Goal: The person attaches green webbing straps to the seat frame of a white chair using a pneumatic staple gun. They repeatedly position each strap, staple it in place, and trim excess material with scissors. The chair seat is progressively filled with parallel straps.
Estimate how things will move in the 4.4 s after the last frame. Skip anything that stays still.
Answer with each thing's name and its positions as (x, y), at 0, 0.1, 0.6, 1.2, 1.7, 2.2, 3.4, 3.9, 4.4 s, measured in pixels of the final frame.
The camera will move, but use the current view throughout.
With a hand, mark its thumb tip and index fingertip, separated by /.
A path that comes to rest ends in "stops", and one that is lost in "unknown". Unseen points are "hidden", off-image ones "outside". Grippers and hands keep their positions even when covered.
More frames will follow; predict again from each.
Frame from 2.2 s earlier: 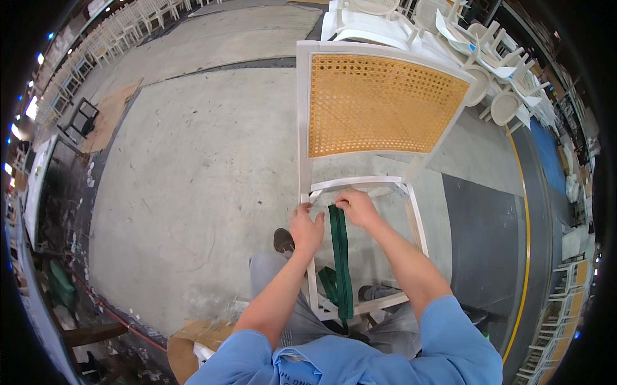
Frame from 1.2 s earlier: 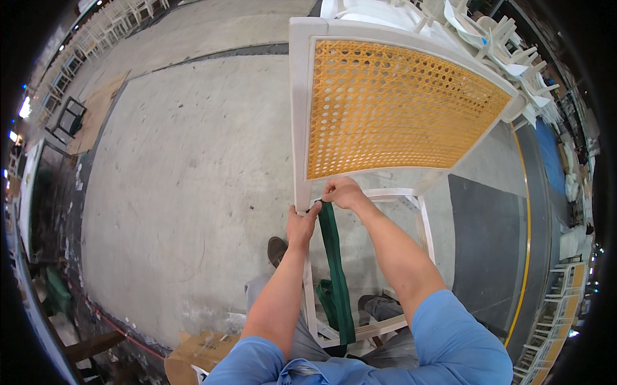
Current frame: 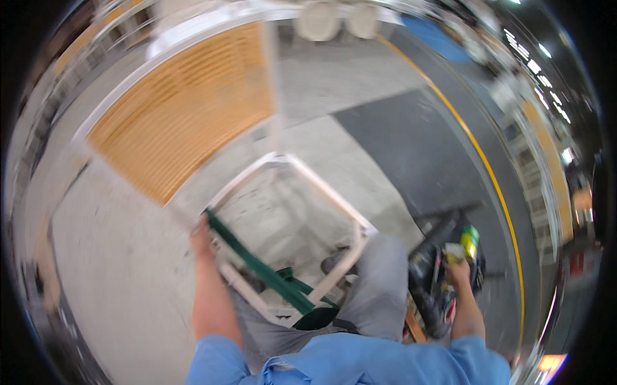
white chair with cane back: (239, 179) (235, 181) (254, 180) (257, 174) (256, 175) (256, 173) (246, 182) (236, 176) (250, 150)
green webbing strap: (258, 266) (251, 263) (260, 258) (254, 257) (255, 257) (255, 257) (257, 251) stops
yellow pneumatic staple gun: (453, 258) (443, 256) (261, 215) (220, 214) (215, 217) (213, 219) (238, 219) (469, 225) (446, 270)
left hand: (203, 213)/(207, 218) (201, 211)/(199, 220) (218, 211)/(206, 224) (215, 214)/(206, 226) (216, 216)/(201, 227) (216, 218)/(198, 226) (212, 221)/(195, 229) (241, 262)/(230, 256) (244, 246)/(231, 241)
right hand: (447, 263)/(452, 252) (438, 265)/(443, 249) (255, 206)/(262, 204) (213, 208)/(220, 209) (210, 211)/(218, 213) (208, 212)/(217, 214) (236, 203)/(242, 203) (463, 204)/(461, 207) (446, 253)/(439, 259)

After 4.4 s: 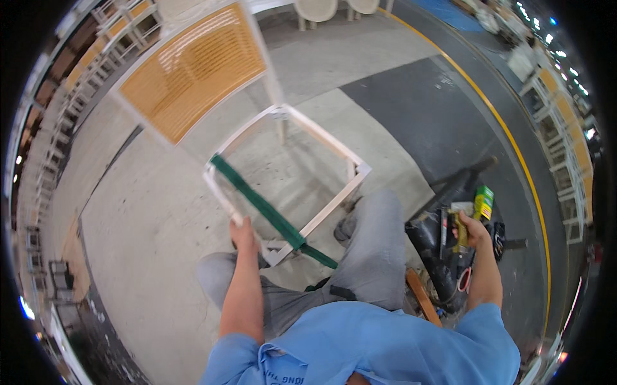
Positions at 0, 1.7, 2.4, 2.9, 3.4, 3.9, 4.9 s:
green webbing strap: (258, 202) (255, 202) (263, 203) (254, 202) (260, 210) (255, 227) (245, 221)
left hand: (247, 214)/(236, 212) (316, 255)/(325, 264) (293, 243)/(308, 244) (291, 240)/(303, 240) (273, 265)/(280, 267) (266, 242)/(274, 244) (269, 234)/(273, 236)
right hand: (459, 208)/(452, 216) (296, 254)/(299, 251) (309, 253)/(312, 253) (300, 237)/(301, 243) (298, 236)/(295, 239) (301, 240)/(299, 240) (294, 235)/(293, 246)

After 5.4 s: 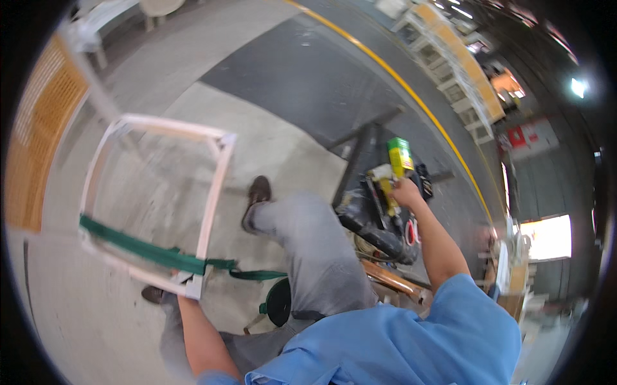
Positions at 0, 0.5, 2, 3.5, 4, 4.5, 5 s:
green webbing strap: (141, 248) (142, 237) (147, 220) (123, 253) (129, 244) (126, 243) (126, 252)
yellow pneumatic staple gun: (384, 192) (371, 184) (212, 276) (251, 254) (214, 264) (212, 272) (279, 236)
left hand: (178, 250)/(181, 250) (189, 250)/(194, 255) (193, 243)/(194, 249) (171, 269)/(181, 261) (163, 258)/(172, 253) (164, 257)/(175, 252) (171, 264)/(177, 258)
right hand: (390, 192)/(395, 187) (369, 187)/(367, 171) (218, 287)/(220, 275) (237, 258)/(240, 249) (208, 270)/(217, 259) (208, 277)/(216, 264) (271, 228)/(274, 217)

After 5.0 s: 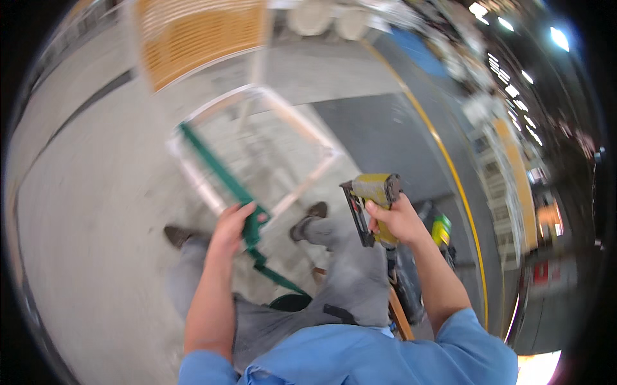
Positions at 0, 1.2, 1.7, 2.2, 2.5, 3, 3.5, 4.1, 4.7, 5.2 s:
white chair with cane back: (214, 103) (214, 103) (214, 103) (214, 103) (214, 103) (214, 103) (214, 103) (229, 131) (206, 146) (212, 145)
green webbing strap: (220, 170) (189, 191) (194, 212) (200, 205) (200, 207) (189, 222) stops
green webbing strap: hidden hidden hidden hidden hidden (244, 286) (283, 267) (289, 258) (280, 275) (292, 231)
yellow pneumatic staple gun: (374, 204) (421, 251) stops
red-handled scissors: hidden (420, 290) (444, 273) (269, 261) (264, 260) (290, 239) (431, 291) (434, 279) stops
left hand: (253, 202)/(257, 204) (226, 243)/(235, 250) (213, 272)/(222, 272) (210, 265)/(220, 265) (215, 263)/(222, 264) (204, 270)/(205, 260) (279, 266)/(276, 255) (292, 269)/(284, 259) (285, 276)/(272, 276) (267, 216)/(269, 208)
right hand: (365, 204)/(364, 203) (419, 294)/(427, 291) (443, 277)/(446, 263) (282, 269)/(272, 253) (274, 271)/(263, 257) (288, 253)/(288, 233) (429, 296)/(440, 290) (338, 200)/(345, 194) (304, 225)/(310, 218) (305, 259)/(303, 255)

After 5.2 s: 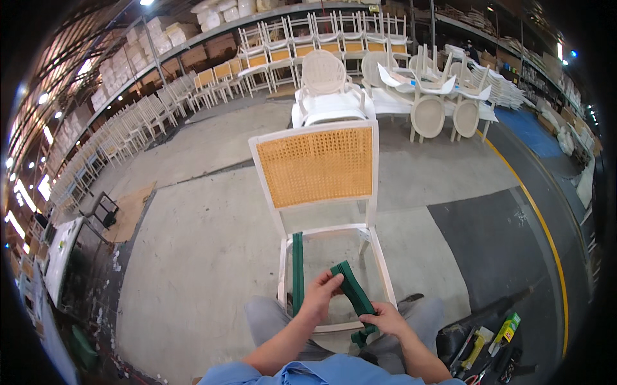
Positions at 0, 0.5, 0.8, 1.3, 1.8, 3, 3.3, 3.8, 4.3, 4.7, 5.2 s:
green webbing strap: (355, 293) (361, 303) (361, 304) (357, 304) (354, 303) (359, 274) (362, 273) (361, 279) (355, 280) (357, 283) (361, 278)
yellow pneumatic staple gun: (473, 348) (473, 348) (473, 348) (473, 348) (473, 348) (473, 348) (473, 348) (473, 348) (474, 345) (474, 340) (383, 238)
left hand: (339, 276)/(343, 273) (354, 291)/(357, 291) (351, 291)/(353, 293) (350, 292)/(350, 292) (347, 290)/(345, 285) (351, 228)/(348, 227) (354, 238)/(355, 230) (354, 240)/(357, 228) (347, 235)/(355, 223) (345, 243)/(352, 230) (351, 244)/(357, 230)
right hand: (359, 317)/(360, 315) (368, 300)/(368, 292) (364, 289)/(365, 287) (362, 290)/(361, 285) (356, 286)/(357, 278) (354, 240)/(357, 229) (357, 240)/(360, 228) (377, 242)/(382, 231) (471, 353)/(477, 356) (468, 344)/(480, 335) (376, 229)/(379, 237)

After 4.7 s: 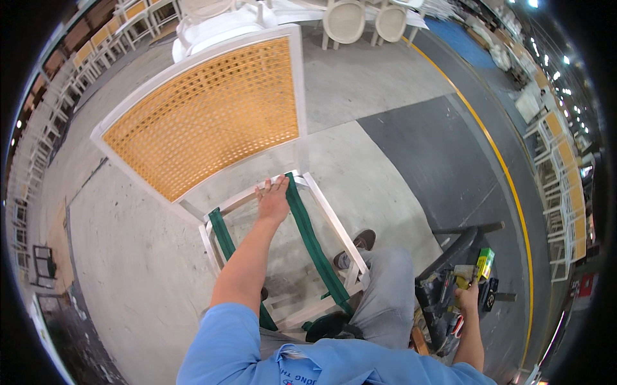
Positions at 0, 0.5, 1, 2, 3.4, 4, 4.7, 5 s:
green webbing strap: (313, 246) (316, 239) (316, 237) (322, 237) (331, 221) stops
yellow pneumatic staple gun: (461, 284) (337, 192) (309, 182) (304, 183) (386, 255) (369, 269) (353, 265) (348, 261)
strip of metal staples: hidden hidden hidden hidden hidden (476, 284) (475, 292) (465, 295)
left hand: (282, 197)/(286, 177) (290, 197)/(293, 176) (295, 194)/(294, 177) (303, 201)/(304, 204) (380, 307)/(389, 270) (374, 292)/(374, 264) (359, 289)/(359, 262) (355, 289)/(350, 260)
right hand: (455, 287)/(464, 275) (323, 183)/(329, 188) (293, 173)/(302, 175) (289, 177)/(296, 180) (414, 223)/(373, 233) (472, 291)/(476, 291) (472, 303)/(472, 304) (459, 305)/(460, 307)

